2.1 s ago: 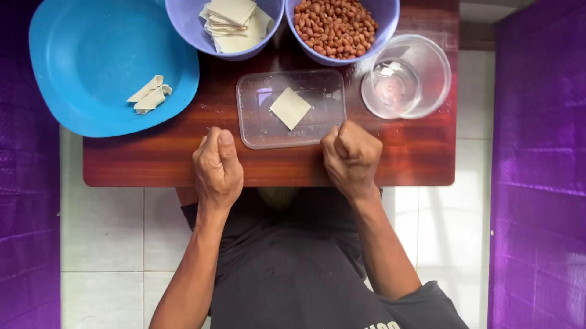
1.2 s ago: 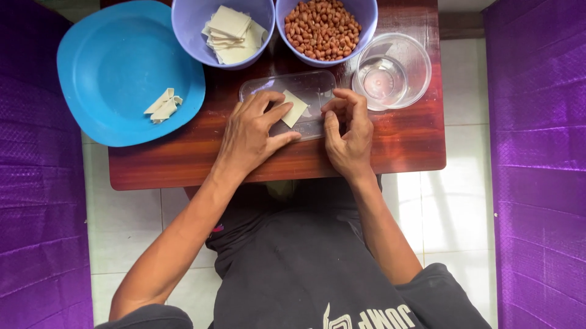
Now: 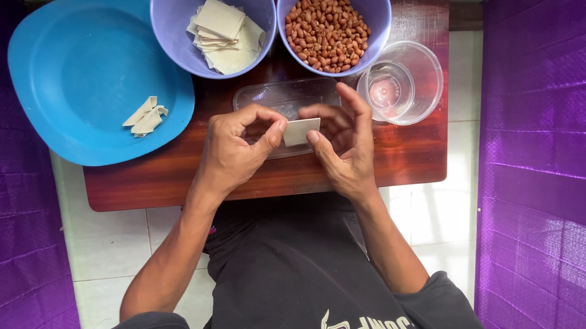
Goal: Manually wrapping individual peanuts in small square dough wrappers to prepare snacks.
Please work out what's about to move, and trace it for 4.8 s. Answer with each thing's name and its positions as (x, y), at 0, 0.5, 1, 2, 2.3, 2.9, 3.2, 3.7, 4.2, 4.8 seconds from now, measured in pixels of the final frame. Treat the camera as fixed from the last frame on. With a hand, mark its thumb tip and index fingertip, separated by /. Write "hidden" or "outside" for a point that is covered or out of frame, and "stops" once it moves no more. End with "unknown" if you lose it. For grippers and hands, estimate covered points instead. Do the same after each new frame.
small square dough wrapper: (301, 132) (294, 136) (293, 136) (289, 119) stops
left hand: (285, 126)/(285, 125) (288, 126)/(288, 123) (286, 127)/(287, 125) (296, 134)/(287, 116) (291, 129)/(286, 114) (297, 140)/(286, 115) (297, 140)/(287, 116) (276, 124)/(274, 110) (244, 122)/(247, 146) (286, 78)/(298, 79)
right hand: (309, 131)/(341, 82) (317, 126)/(344, 85) (318, 119)/(344, 84) (323, 121)/(333, 94) (323, 121)/(330, 96) (306, 123)/(314, 128) (314, 117)/(315, 137) (315, 119)/(328, 154) (317, 124)/(332, 158) (343, 62)/(363, 81)

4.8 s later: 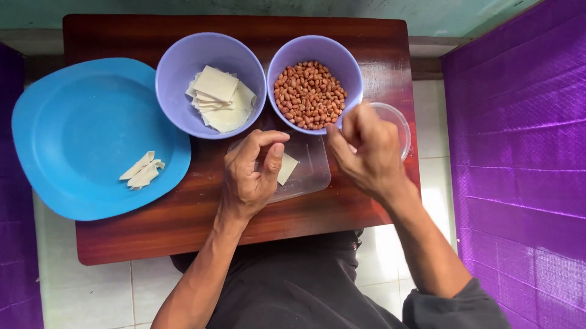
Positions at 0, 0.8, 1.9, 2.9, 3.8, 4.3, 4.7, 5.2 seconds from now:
small square dough wrapper: (285, 167) (285, 167) (278, 162) (285, 190) (286, 187) (291, 188) (301, 186) (284, 173)
left hand: (280, 142)/(291, 140) (281, 127)/(283, 108) (278, 184)/(278, 179) (287, 177)/(289, 178) (275, 175)/(282, 172) (288, 182)/(290, 194) (293, 191)/(297, 196) (272, 178)/(276, 172)
right hand: (329, 123)/(347, 140) (313, 109)/(296, 83) (317, 174)/(313, 152) (304, 184)/(322, 142) (294, 187)/(311, 144) (308, 173)/(318, 141) (316, 166)/(329, 135) (310, 169)/(313, 141)

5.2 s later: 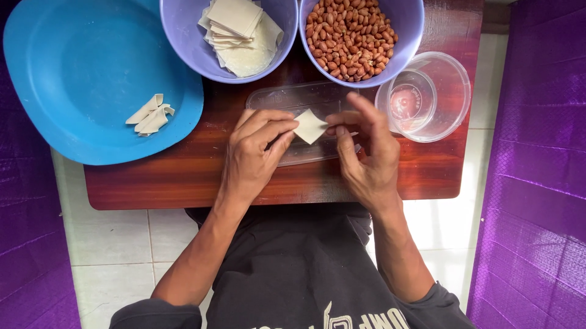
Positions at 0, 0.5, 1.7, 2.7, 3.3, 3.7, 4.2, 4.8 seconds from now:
small square dough wrapper: (309, 126) (302, 126) (310, 135) (305, 126) (293, 131) stops
left hand: (293, 130)/(299, 123) (300, 138)/(296, 113) (335, 74)/(342, 34) (298, 145)/(305, 135) (303, 154)/(302, 145) (299, 148)/(298, 142) (295, 152)/(296, 147) (294, 147)/(295, 145)
right hand: (340, 125)/(351, 91) (310, 132)/(315, 106) (379, 55)/(380, 58) (339, 141)/(339, 88) (305, 144)/(305, 112) (304, 148)/(303, 115) (305, 144)/(308, 112) (304, 144)/(311, 113)

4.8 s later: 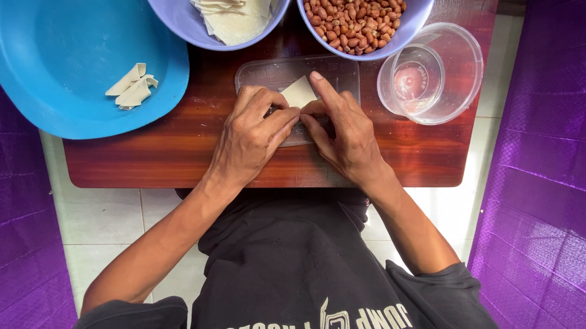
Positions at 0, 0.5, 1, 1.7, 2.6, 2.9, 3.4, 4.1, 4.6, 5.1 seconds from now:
left hand: (295, 116)/(297, 114) (298, 112)/(293, 113) (296, 116)/(295, 116) (298, 113)/(293, 114) (302, 115)/(291, 111) (302, 116)/(292, 112) (300, 110)/(292, 109) (298, 110)/(293, 109) (299, 107)/(293, 108) (299, 103)/(293, 104)

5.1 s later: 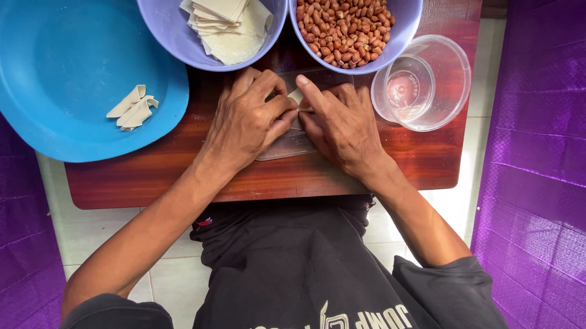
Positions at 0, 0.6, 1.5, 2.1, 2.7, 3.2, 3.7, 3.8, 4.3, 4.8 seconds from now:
small square dough wrapper: (297, 99) (297, 96) (279, 107) (272, 120) (279, 125) (283, 126) (302, 131) (308, 130) (362, 122) (364, 124)
left hand: (294, 108)/(287, 109) (294, 104)/(290, 105) (287, 127)/(291, 121) (272, 126)/(276, 133) (286, 135)/(282, 133) (285, 142)/(283, 127) (304, 140)/(302, 136) (308, 139)/(305, 137) (359, 132)/(360, 128) (362, 132)/(363, 129)
right hand: (303, 108)/(300, 74) (303, 104)/(304, 67) (290, 112)/(310, 83) (304, 125)/(343, 64) (286, 141)/(324, 88) (286, 140)/(323, 91) (313, 136)/(352, 87) (318, 136)/(355, 89) (434, 101)/(419, 91) (434, 97)/(408, 99)

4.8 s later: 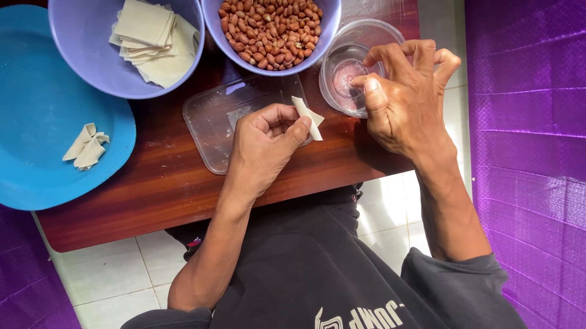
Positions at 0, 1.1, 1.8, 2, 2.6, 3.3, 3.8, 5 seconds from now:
small square dough wrapper: (309, 118) (300, 117) (278, 118) (271, 119) (256, 130) (115, 168) (11, 134) (23, 144)
left hand: (307, 127)/(310, 122) (298, 126)/(301, 121) (279, 128)/(281, 122) (275, 129)/(274, 121) (271, 146)/(267, 127) (136, 175)/(131, 156) (9, 146)/(3, 139) (30, 145)/(36, 143)
right hand: (366, 78)/(352, 83) (337, 151)/(310, 118) (313, 138)/(310, 96) (301, 139)/(303, 94) (272, 148)/(290, 109) (143, 171)/(85, 130) (41, 126)/outside (24, 126)/outside

